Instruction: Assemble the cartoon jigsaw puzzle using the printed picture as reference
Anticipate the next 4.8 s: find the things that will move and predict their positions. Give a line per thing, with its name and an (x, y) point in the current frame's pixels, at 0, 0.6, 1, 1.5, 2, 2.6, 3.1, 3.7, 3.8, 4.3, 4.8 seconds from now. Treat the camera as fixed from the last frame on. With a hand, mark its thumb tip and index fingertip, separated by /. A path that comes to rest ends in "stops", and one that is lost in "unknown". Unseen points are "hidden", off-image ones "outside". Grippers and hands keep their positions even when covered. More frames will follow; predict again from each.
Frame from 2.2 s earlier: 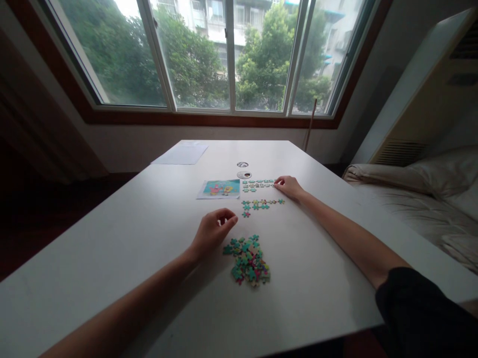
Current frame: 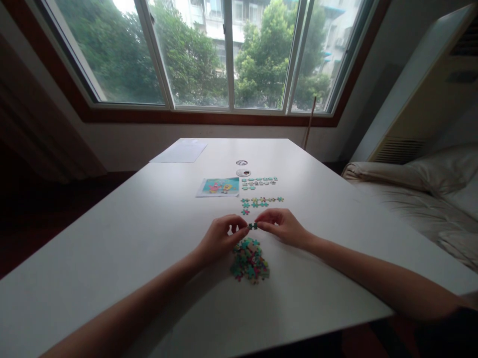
green puzzle piece: (252, 226) (264, 207) (268, 204) (272, 200) (285, 196) (283, 203) (280, 208) (277, 206) stops
pale green and pink puzzle piece: hidden hidden hidden hidden hidden hidden hidden hidden (261, 245) (259, 243) (256, 226)
left hand: (248, 229)/(247, 233) (245, 224)/(244, 230) (239, 222)/(238, 227) (239, 223)/(238, 228) (241, 224)/(240, 228) (242, 224)/(241, 228) (244, 224)/(242, 229) (244, 223)/(243, 228) (243, 223)/(243, 228) (245, 226)/(244, 230) (256, 231)/(253, 239)
right hand: (257, 226)/(255, 225) (266, 210)/(267, 214) (273, 204)/(273, 208) (277, 200)/(277, 203) (290, 196)/(291, 198) (285, 205)/(286, 208) (284, 207)/(284, 208) (274, 217)/(271, 218) (267, 234)/(264, 232) (261, 245)/(261, 242) (264, 231)/(259, 232)

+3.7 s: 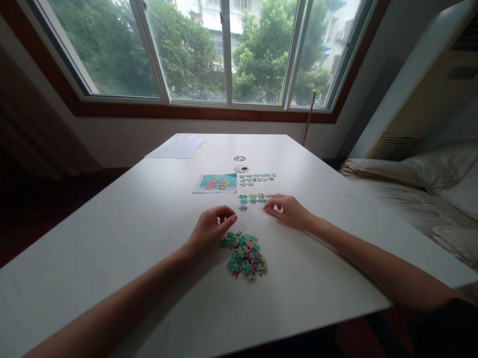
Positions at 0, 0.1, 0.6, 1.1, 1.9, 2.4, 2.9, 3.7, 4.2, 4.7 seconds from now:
pale green and pink puzzle piece: hidden (253, 239) (251, 237) (247, 219) (263, 193) (266, 192) (277, 177) stops
left hand: (236, 217)/(235, 222) (235, 217)/(235, 221) (236, 219)/(236, 223) (247, 224)/(244, 232) (240, 221)/(239, 227) (237, 219)/(236, 225) (232, 215)/(231, 222) (233, 215)/(233, 221) (234, 218)/(234, 224) (235, 218)/(235, 224)
right hand: (267, 210)/(265, 212) (260, 228)/(256, 226) (252, 239)/(252, 236) (255, 224)/(250, 225) (268, 196)/(269, 201) (271, 194)/(270, 197) (281, 177)/(282, 179) (277, 175)/(277, 176) (251, 248)/(247, 241) (258, 242)/(251, 238)

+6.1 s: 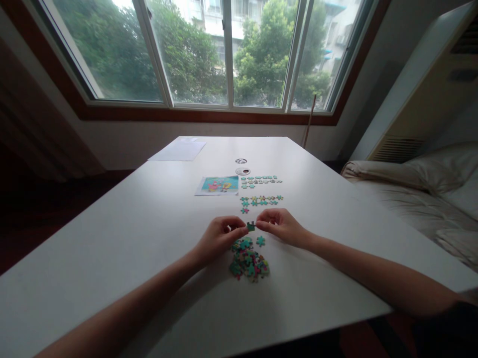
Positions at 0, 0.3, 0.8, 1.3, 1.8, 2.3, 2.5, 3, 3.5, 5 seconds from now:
green edge puzzle piece: (250, 226) (260, 208) (266, 200) (282, 191) (291, 188) (293, 188) (288, 185) (264, 186) stops
left hand: (249, 230)/(247, 235) (243, 227)/(243, 234) (239, 228)/(239, 233) (239, 227)/(239, 233) (239, 228)/(239, 233) (240, 228)/(239, 232) (239, 227)/(239, 233) (240, 226)/(239, 231) (242, 226)/(242, 232) (244, 229)/(243, 233)
right hand: (255, 225)/(256, 228) (264, 208)/(267, 212) (271, 199)/(271, 202) (287, 191)/(287, 193) (295, 187)/(295, 190) (296, 187)/(296, 190) (292, 185)/(292, 188) (267, 184)/(268, 188) (263, 186)/(262, 187) (272, 245)/(269, 238)

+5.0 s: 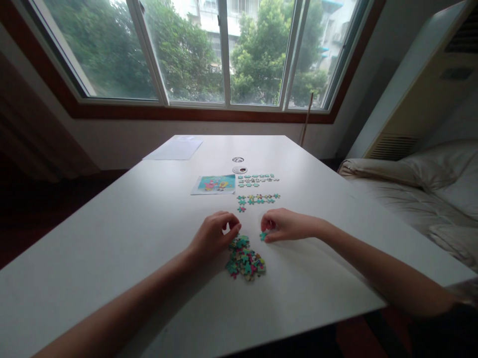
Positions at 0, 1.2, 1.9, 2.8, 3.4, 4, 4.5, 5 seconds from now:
teal knobbed puzzle piece: (264, 236) (248, 224) (248, 222) (277, 193) (279, 200) stops
right hand: (267, 242)/(264, 235) (249, 231)/(256, 223) (252, 220)/(255, 224) (280, 191)/(281, 196) (283, 200)/(282, 201) (283, 198)/(281, 199) (259, 244)/(256, 239) (251, 254)/(249, 251)

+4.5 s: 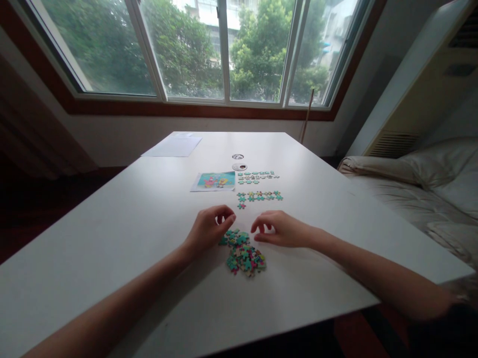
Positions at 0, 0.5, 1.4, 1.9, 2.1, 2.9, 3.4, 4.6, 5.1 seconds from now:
dark green puzzle piece: hidden (247, 247) (251, 207) (264, 188) (262, 180) (258, 180) hidden (258, 180) (258, 180)
green patterned puzzle piece: hidden hidden hidden hidden hidden hidden hidden (240, 232) (236, 215)
left hand: (233, 217)/(233, 222) (235, 219)/(234, 224) (241, 221)/(240, 226) (237, 220)/(235, 226) (232, 216)/(231, 222) (229, 214)/(228, 220) (228, 212)/(227, 217) (233, 218)/(231, 223) (237, 220)/(237, 225)
right hand: (256, 239)/(253, 235) (248, 250)/(246, 247) (254, 214)/(257, 214) (266, 194)/(268, 196) (264, 185)/(266, 187) (261, 182)/(260, 181) (254, 190)/(253, 190) (248, 234)/(249, 230) (243, 222)/(247, 220)

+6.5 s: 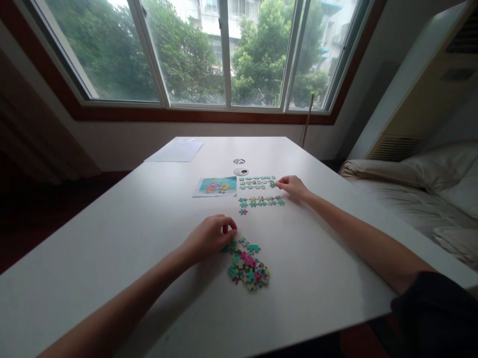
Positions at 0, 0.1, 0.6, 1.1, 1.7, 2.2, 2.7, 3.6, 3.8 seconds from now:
teal and pink puzzle piece: hidden hidden (242, 241) (243, 241) (245, 229) (248, 224) (267, 201) (277, 188) (277, 188)
left hand: (234, 231)/(236, 233) (232, 232)/(234, 234) (238, 236)/(240, 238) (243, 243)/(248, 241) (245, 232)/(245, 228) (251, 230)/(245, 229) (242, 223)/(239, 226) (228, 238)/(226, 240) (228, 240)/(226, 241)
right hand: (276, 184)/(277, 188) (275, 186)/(276, 188) (271, 186)/(268, 187) (269, 187)/(266, 187) (262, 221)/(257, 222) (253, 229)/(254, 231) (270, 205)/(270, 207) (280, 189)/(281, 192) (277, 189)/(277, 189)

